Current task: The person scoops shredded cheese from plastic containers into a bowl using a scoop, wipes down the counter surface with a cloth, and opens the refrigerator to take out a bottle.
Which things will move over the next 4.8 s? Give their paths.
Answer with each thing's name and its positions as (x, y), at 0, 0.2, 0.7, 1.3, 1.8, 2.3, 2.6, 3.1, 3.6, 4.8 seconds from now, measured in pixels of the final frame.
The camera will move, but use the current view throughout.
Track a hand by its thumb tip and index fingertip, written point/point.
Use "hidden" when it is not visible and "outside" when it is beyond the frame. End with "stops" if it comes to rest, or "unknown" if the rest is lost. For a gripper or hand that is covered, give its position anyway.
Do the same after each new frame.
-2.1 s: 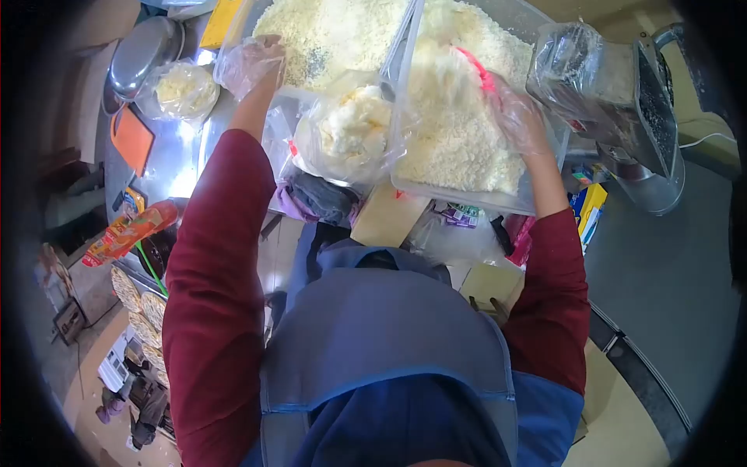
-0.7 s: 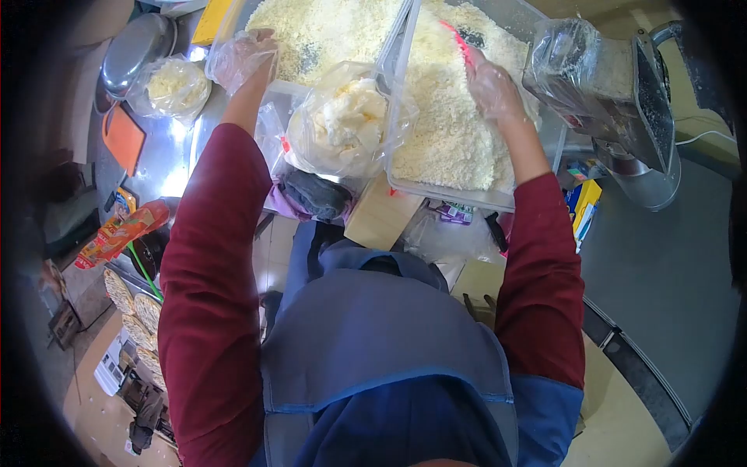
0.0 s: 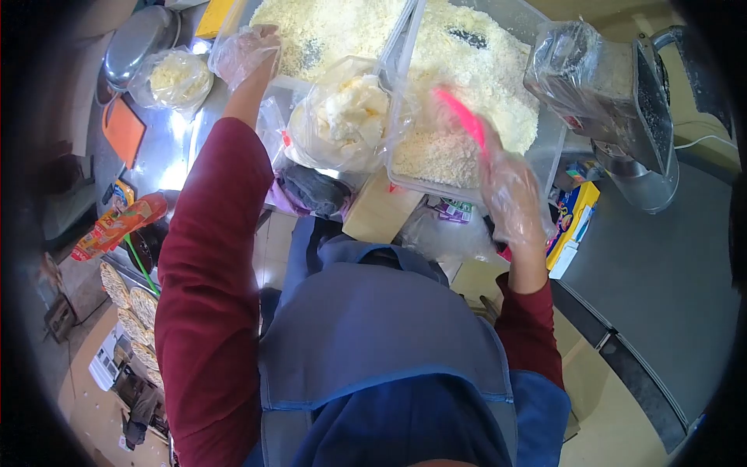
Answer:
pink plastic scoop: (469, 119) (513, 146) (505, 141) (505, 141) (505, 141) (516, 98) (465, 43) (518, 139) (503, 133) (503, 133)
right hand: (495, 162)/(499, 126) (509, 181)/(513, 164) (445, 154)/(444, 139) (475, 110)/(468, 98) (499, 125)/(505, 107) (518, 121)/(526, 107) (479, 62)/(483, 47) (524, 164)/(536, 132) (505, 138)/(522, 113) (440, 114)/(449, 92)

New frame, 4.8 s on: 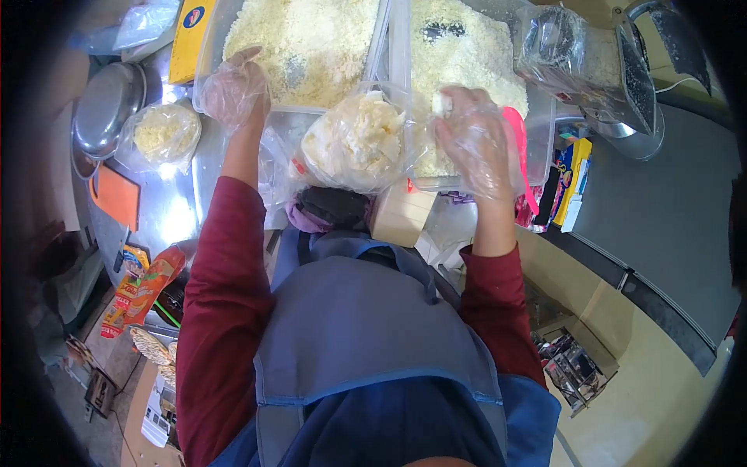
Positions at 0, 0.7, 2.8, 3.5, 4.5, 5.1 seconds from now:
pink plastic scoop: (521, 146) (521, 146) (482, 39) (509, 93) (515, 138) (515, 138)
small white cheese chunk: (441, 105) (356, 145) hidden hidden hidden hidden
right hand: (449, 118)/(453, 96) (448, 135)/(455, 112) (487, 62)/(491, 70) (508, 108)/(515, 94) (442, 116)/(447, 99) (460, 110)/(454, 96)

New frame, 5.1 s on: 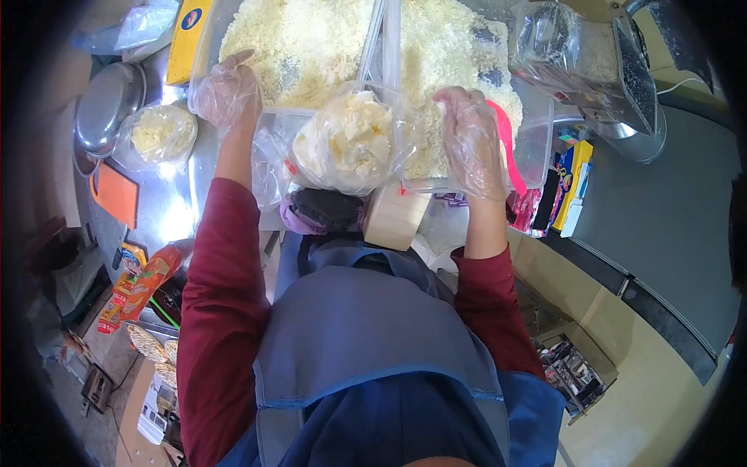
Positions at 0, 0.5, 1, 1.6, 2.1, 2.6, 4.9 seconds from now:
pink plastic scoop: (508, 140) (508, 140) (499, 107) (489, 74) (506, 124) (506, 113) (458, 7)
right hand: (451, 109)/(445, 95) (461, 109)/(462, 101) (451, 121)/(437, 98) (496, 103)/(500, 87) (524, 157)/(524, 148) (521, 140)/(524, 130) (468, 40)/(466, 15)

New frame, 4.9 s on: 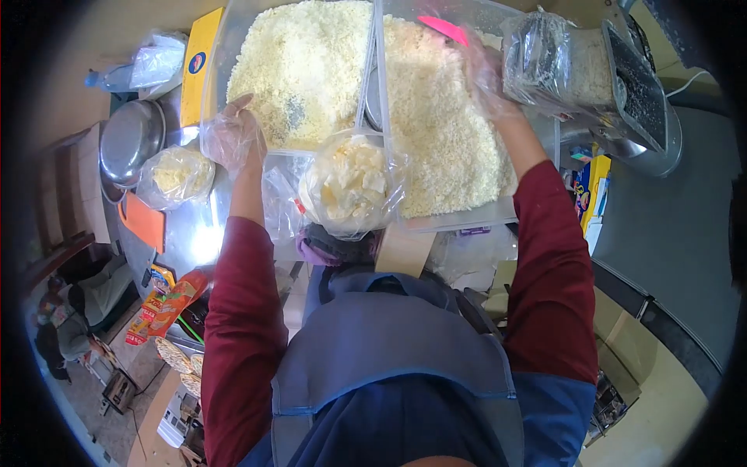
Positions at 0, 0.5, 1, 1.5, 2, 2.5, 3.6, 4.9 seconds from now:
pink plastic scoop: (448, 30) (445, 38) (476, 44) (496, 57) (503, 66) (466, 110) (488, 123) (481, 102)
right hand: (464, 63)/(459, 36) (486, 54)/(463, 40) (470, 66)/(469, 48) (500, 95)/(507, 74) (498, 106)/(507, 91) (482, 131)/(485, 110) (492, 149)/(498, 140) (488, 123)/(493, 100)

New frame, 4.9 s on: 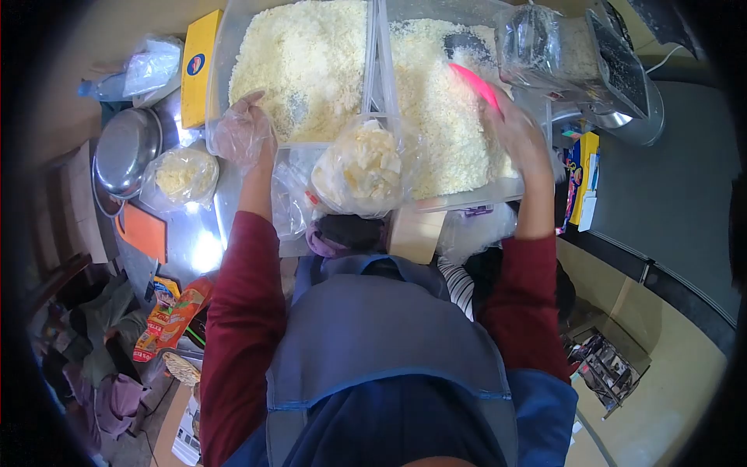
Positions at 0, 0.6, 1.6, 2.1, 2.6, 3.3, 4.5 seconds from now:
pink plastic scoop: (480, 88) (524, 125) (511, 123) (506, 124) (448, 134) (465, 106) (507, 100)
clear plastic tub of shredded cheese: (455, 103) (459, 109) (464, 120) (463, 104) stops
left hand: (254, 108)/(261, 97) (425, 29)/(427, 22) (453, 29)/(450, 18) (384, 162)/(395, 145) (268, 126)/(265, 108) (277, 117)/(273, 100) (273, 110)/(273, 103)
right hand: (488, 106)/(490, 85) (520, 152)/(541, 133) (511, 152)/(524, 132) (509, 152)/(520, 132) (455, 165)/(468, 136) (479, 137)/(477, 136) (496, 122)/(503, 121)

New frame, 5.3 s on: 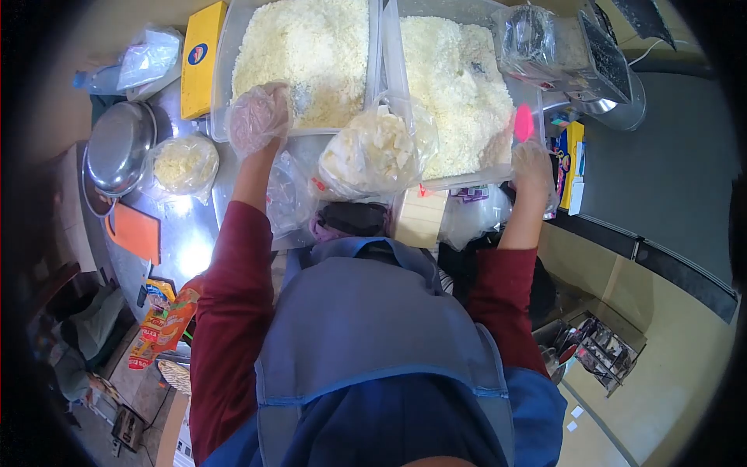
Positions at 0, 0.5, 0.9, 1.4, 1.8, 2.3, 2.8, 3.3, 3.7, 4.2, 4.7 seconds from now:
pink plastic scoop: (524, 125) (512, 100) (452, 103) (493, 107) (486, 95) (496, 146) (507, 110) (455, 131) (438, 86) (469, 98) (475, 106)
right hand: (500, 145)/(507, 143) (494, 118)/(497, 120) (478, 126)/(477, 95) (504, 123)/(505, 104) (492, 113)/(497, 102) (507, 153)/(510, 150) (500, 118)/(507, 121) (484, 142)/(487, 144) (466, 104)/(464, 101) (489, 112)/(492, 108) (491, 126)/(495, 120)

